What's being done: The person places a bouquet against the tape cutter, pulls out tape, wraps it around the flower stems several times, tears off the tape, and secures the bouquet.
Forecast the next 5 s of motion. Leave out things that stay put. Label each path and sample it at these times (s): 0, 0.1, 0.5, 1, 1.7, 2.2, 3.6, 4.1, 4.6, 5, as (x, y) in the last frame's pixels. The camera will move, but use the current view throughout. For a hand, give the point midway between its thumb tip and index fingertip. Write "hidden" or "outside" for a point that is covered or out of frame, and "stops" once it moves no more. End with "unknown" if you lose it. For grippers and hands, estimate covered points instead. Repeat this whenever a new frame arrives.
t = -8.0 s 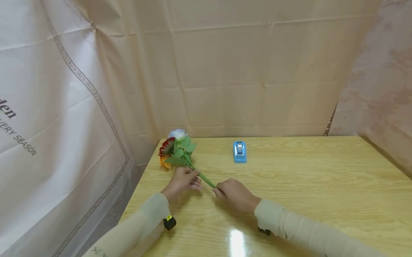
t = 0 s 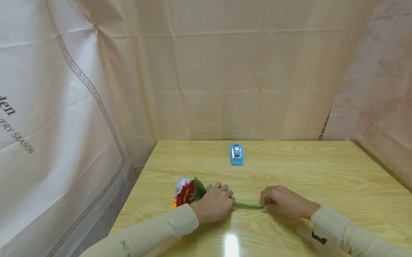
artificial flower bouquet: hidden (200, 193) (199, 191) (199, 189) (208, 199) stops

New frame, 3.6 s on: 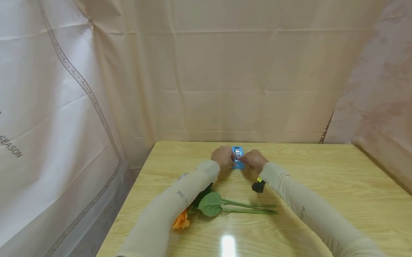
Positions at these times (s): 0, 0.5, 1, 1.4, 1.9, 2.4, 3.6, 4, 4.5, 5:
strip of clear tape: hidden hidden (241, 162) (241, 165) (241, 169) (241, 172) (243, 181) stops
right hand: (241, 161) (241, 159) (243, 166) (244, 169) (245, 175) (246, 181) (249, 195) stops

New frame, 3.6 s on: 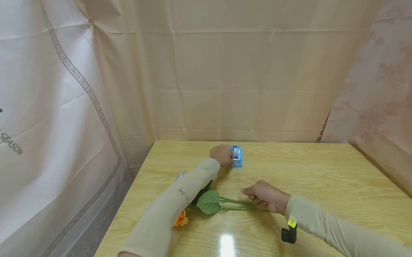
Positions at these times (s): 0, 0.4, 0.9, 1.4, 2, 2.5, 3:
artificial flower bouquet: (207, 202) (207, 202) (207, 202) (207, 202) (207, 202) (207, 202) (195, 187)
strip of clear tape: (241, 179) (242, 180) (242, 181) (240, 182) (240, 184) (240, 187) (242, 191)
left hand: (234, 164) (235, 163) (235, 163) (235, 163) (234, 163) (232, 163) (237, 204)
right hand: (247, 193) (249, 194) (250, 193) (248, 196) (246, 199) (247, 201) (248, 202)

